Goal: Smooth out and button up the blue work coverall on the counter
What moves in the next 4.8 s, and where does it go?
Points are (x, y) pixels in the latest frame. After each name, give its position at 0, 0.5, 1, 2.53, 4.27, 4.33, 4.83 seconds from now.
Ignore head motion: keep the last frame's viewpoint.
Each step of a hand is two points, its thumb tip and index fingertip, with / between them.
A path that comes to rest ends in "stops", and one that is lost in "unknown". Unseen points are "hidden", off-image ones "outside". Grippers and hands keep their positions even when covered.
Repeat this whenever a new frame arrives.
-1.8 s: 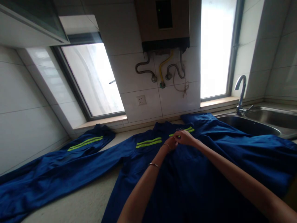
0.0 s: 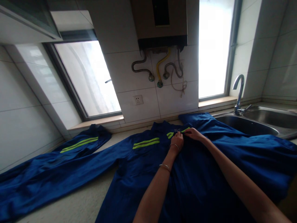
blue work coverall jacket with reflective stripes: (181, 170) (181, 170) (181, 171) (178, 171) (178, 188) (179, 193) (172, 181)
left hand: (182, 138)/(182, 137) (180, 138)/(180, 139) (181, 137)/(181, 139) (178, 143)/(174, 138) (174, 189)/(165, 163) (172, 187)/(164, 162) (164, 160)/(161, 151)
right hand: (185, 134)/(183, 135) (185, 135)/(184, 135) (185, 137)/(182, 134) (186, 131)/(185, 127) unknown

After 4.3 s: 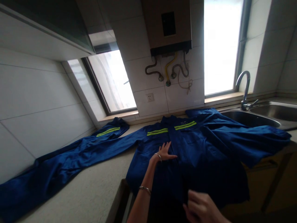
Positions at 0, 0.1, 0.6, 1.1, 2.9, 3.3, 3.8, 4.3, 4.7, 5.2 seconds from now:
blue work coverall jacket with reflective stripes: (180, 158) (180, 158) (177, 156) (176, 154) (175, 151) (175, 151) (173, 151) stops
left hand: (177, 157)/(171, 143) (176, 156)/(171, 142) (170, 141)/(169, 136) unknown

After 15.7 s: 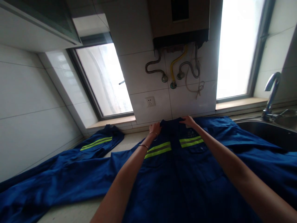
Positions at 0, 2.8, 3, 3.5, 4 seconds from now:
left hand: (162, 127)/(161, 125) (169, 137)/(170, 134) (171, 139)/(171, 136) (159, 135)/(158, 135) unknown
right hand: (180, 122)/(181, 122) (173, 140)/(170, 136) (172, 141)/(171, 135) (173, 137)/(172, 132) unknown

